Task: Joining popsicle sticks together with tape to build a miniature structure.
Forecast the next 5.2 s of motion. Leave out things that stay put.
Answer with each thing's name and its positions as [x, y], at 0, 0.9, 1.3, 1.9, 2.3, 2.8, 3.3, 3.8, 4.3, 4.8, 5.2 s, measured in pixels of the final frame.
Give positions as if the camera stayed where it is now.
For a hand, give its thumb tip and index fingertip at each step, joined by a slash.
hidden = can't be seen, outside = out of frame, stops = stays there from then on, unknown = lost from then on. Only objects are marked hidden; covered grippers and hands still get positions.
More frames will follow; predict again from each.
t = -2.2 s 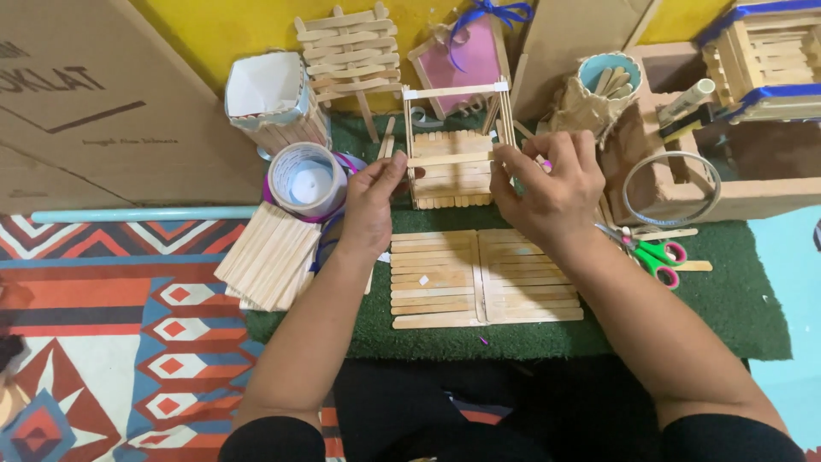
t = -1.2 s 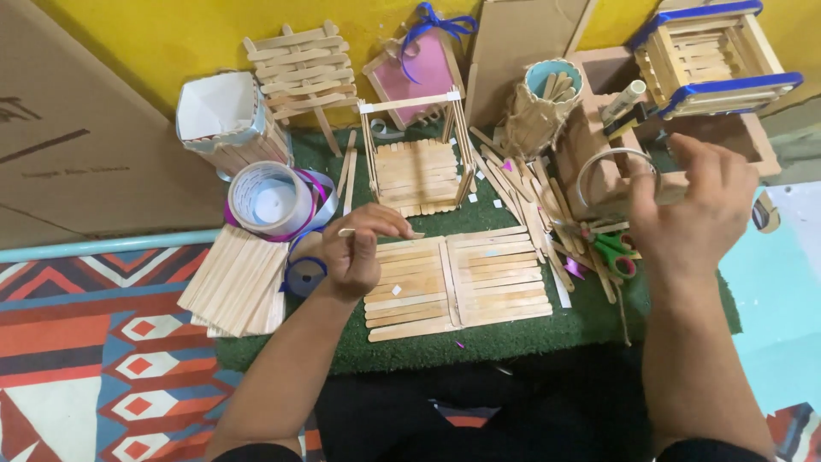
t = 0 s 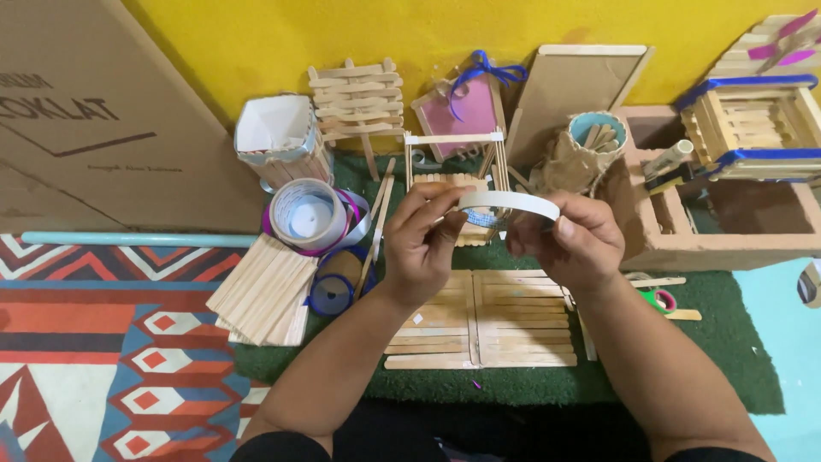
wooden popsicle stick: [434, 200] [459, 246] [463, 260] [456, 255] [447, 230] [448, 240] [451, 278] [452, 233] [438, 228] [447, 227] hidden
thin roll of white tape: [508, 210] [514, 249] [510, 259] [515, 258] [513, 245] [514, 250] [524, 208] [561, 220] [549, 249] [530, 266] [514, 283]
left hand: [465, 215]/[469, 188] [501, 250]/[508, 223] [514, 267]/[517, 244] [511, 267]/[514, 239] [481, 231]/[503, 235] [492, 244]/[502, 229] [516, 277]/[505, 257] [508, 254]/[506, 250] [487, 250]/[480, 256] [482, 264]/[471, 268] [483, 283]/[472, 284]
right hand: [566, 225]/[530, 229] [546, 262]/[528, 268] [524, 264]/[531, 282] [549, 266]/[527, 280] [555, 268]/[525, 272] [544, 266]/[520, 273] [524, 245]/[514, 242] [515, 228]/[508, 230] [527, 283]/[522, 271] [502, 283]/[510, 278] [499, 288]/[482, 279]

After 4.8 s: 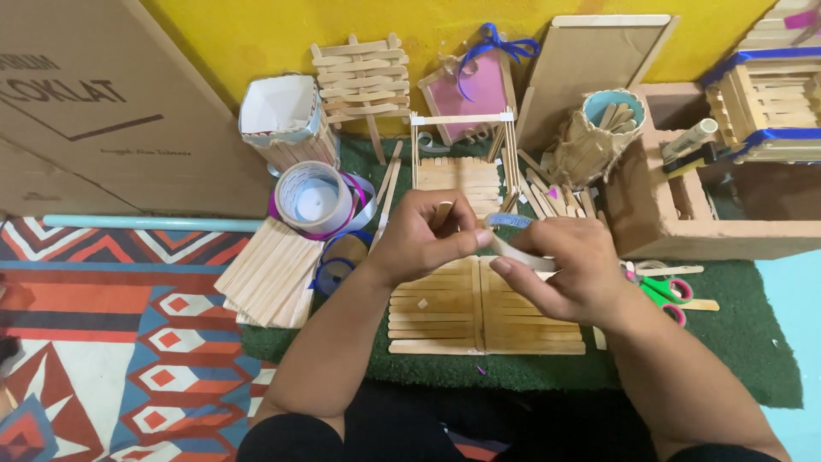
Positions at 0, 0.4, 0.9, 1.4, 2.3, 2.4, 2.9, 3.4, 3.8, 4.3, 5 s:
wooden popsicle stick: [445, 205] hidden hidden hidden [430, 188] [403, 167] [430, 171] [427, 171] [432, 167] stops
thin roll of white tape: [529, 243] [514, 261] [522, 253] [508, 241] [521, 209] [513, 211] [490, 226] stops
left hand: [481, 242]/[470, 246] [483, 262]/[472, 263] [487, 285]/[484, 256] [490, 270]/[478, 229] [465, 207]/[477, 209] [435, 186]/[454, 193] [460, 188]/[463, 216] [459, 187]/[464, 214] [461, 192]/[466, 218] [465, 194]/[470, 217] [477, 208]/[471, 215]
right hand: [501, 260]/[509, 256] [499, 266]/[482, 258] [528, 267]/[523, 252] [493, 261]/[494, 228] [519, 222]/[533, 192] [526, 214]/[525, 197] [497, 228]/[488, 214] [499, 232]/[495, 184] [498, 231]/[494, 185] [498, 230]/[488, 191] [498, 229]/[487, 194]

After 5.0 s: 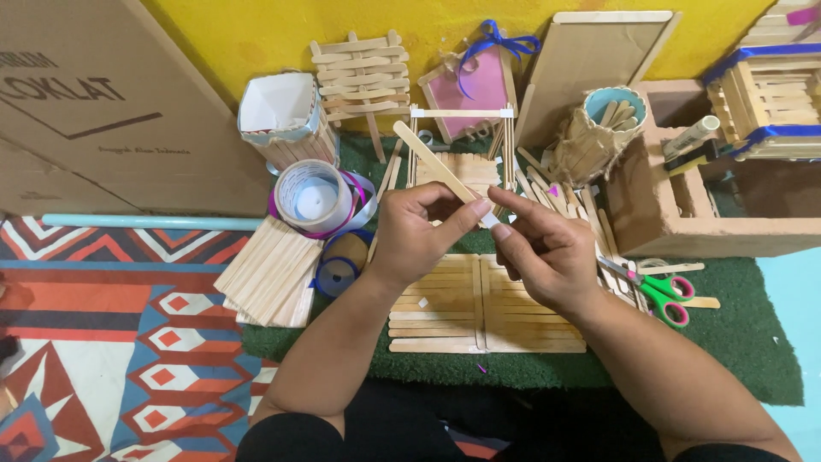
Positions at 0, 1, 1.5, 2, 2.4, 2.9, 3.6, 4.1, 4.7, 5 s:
wooden popsicle stick: [439, 168] [436, 175] [436, 174] [437, 175] [436, 177] [430, 179] [428, 179] [423, 168] [349, 183] [371, 188]
thin roll of white tape: [496, 226] [502, 222] [502, 222] [502, 221] [510, 225] [507, 229] [515, 233] [539, 228] [474, 224] [510, 207]
green-handled scissors: [648, 286] [648, 286] [648, 286] [648, 286] [648, 286] [648, 286] [643, 272] [640, 265] [593, 226] [636, 294]
left hand: [480, 208]/[474, 215] [480, 206]/[487, 214] [480, 204]/[489, 215] [481, 205]/[487, 218] [486, 218]/[486, 208] [483, 216]/[481, 206] [485, 202]/[483, 210] [472, 194]/[498, 195] [389, 202]/[413, 196] [411, 196]/[446, 186]
right hand: [500, 229]/[490, 194] [505, 223]/[497, 215] [504, 224]/[499, 214] [503, 222]/[499, 213] [502, 224]/[498, 215] [511, 236]/[497, 211] [534, 235]/[513, 196] [665, 277]/[680, 271] [633, 240]/[627, 220] [659, 327]/[623, 260]

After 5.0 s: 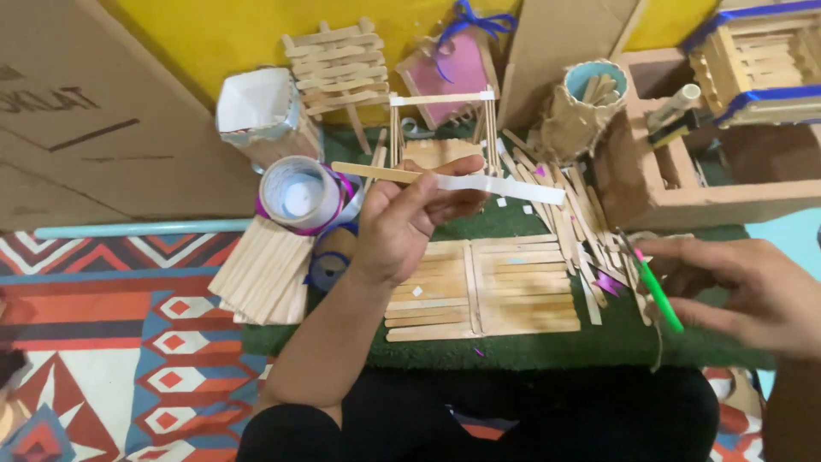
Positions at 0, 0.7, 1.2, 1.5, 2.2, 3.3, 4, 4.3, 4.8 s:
wooden popsicle stick: [387, 175] [412, 177] [425, 179] [429, 178] [432, 176] [431, 176] [427, 173] [430, 172] [526, 223]
thin roll of white tape: [527, 193] [543, 181] [555, 180] [554, 185] [554, 181] [549, 181] [550, 196] [570, 192] [603, 176]
green-handled scissors: [650, 282] [506, 243] [504, 234] [507, 229] [519, 230] [520, 239] [714, 242] [669, 182] [677, 93]
left hand: [427, 182]/[462, 172] [459, 171]/[467, 181] [463, 171]/[489, 178] [463, 171]/[491, 172] [467, 175]/[490, 173] [464, 170]/[485, 167] [470, 189]/[496, 176] [478, 201]/[487, 196] [512, 252]/[498, 270]
right hand: [673, 316]/[637, 249] [513, 288]/[482, 247] [504, 275]/[481, 229] [502, 270]/[487, 229] [527, 277]/[493, 234] [553, 284]/[491, 249] [607, 255]/[668, 210] [598, 213]/[640, 162] [606, 144]/[645, 90]

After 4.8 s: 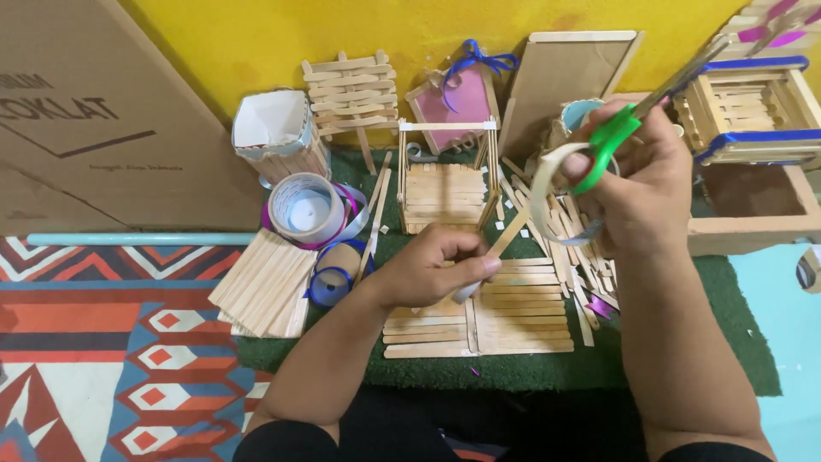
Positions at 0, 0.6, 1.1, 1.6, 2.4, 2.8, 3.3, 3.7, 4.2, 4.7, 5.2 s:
wooden popsicle stick: [504, 240] [479, 268] [469, 253] [436, 202] [434, 222] [429, 217] [427, 214] [429, 213] [438, 224] [437, 228] [438, 219]
thin roll of white tape: [571, 195] [547, 255] [538, 249] [504, 238] [524, 219] [528, 209] [523, 214] [541, 205] [538, 209] stops
green-handled scissors: [629, 121] [569, 180] [590, 176] [570, 204] [526, 274] [524, 259] [549, 256] [559, 248] [533, 261] [530, 254] [532, 264]
left hand: [491, 267]/[480, 286] [478, 276]/[472, 293] [460, 218]/[495, 252] [452, 210]/[484, 205] [469, 215]/[479, 197] [466, 217]/[474, 198] [475, 222]/[471, 205] [463, 210]/[473, 195] [476, 218]/[479, 199] [478, 220]/[480, 203] [469, 212]/[479, 190]
right hand: [572, 166]/[603, 118] [531, 233]/[539, 186] [534, 232]/[548, 184] [508, 228]/[542, 191] [494, 245]/[518, 243] [490, 236]/[519, 235] [493, 237]/[524, 231] [515, 223]/[541, 225] [503, 236]/[522, 239] [500, 229]/[518, 234] [503, 245]/[520, 244]

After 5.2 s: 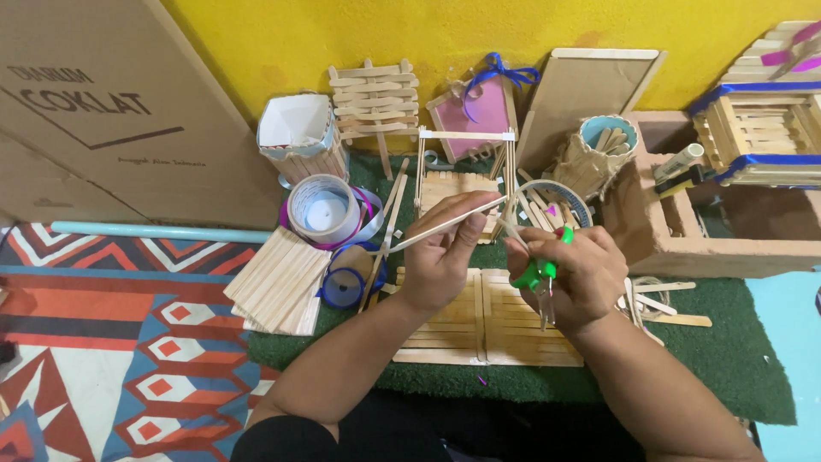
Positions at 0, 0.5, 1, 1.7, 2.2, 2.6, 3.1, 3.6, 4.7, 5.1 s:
wooden popsicle stick: [452, 223] [460, 243] [457, 244] [448, 241] [440, 247] [438, 228] [438, 232] [439, 209] [442, 213] [444, 217]
thin roll of white tape: [549, 217] [548, 215] [549, 212] [546, 211] [536, 216] [541, 210] [541, 205] [553, 197] [544, 201] [546, 197]
green-handled scissors: [544, 271] [536, 269] [535, 263] [530, 263] [529, 268] [535, 262] [550, 252] [545, 266] [530, 265] [536, 254]
left hand: [482, 217]/[493, 196] [494, 225]/[498, 205] [494, 226]/[495, 210] [488, 224]/[487, 210] [485, 223]/[479, 212] [483, 221]/[476, 209] [482, 223]/[473, 214] [464, 205]/[473, 189] [476, 210]/[472, 191] [476, 210]/[474, 193]
right hand: [515, 251]/[532, 250] [507, 237]/[526, 245] [506, 236]/[526, 242] [501, 232]/[521, 236] [504, 238]/[514, 238] [507, 235]/[518, 231] [517, 222]/[526, 222] [517, 224]/[527, 238] [509, 224]/[517, 239] [507, 224]/[522, 233]

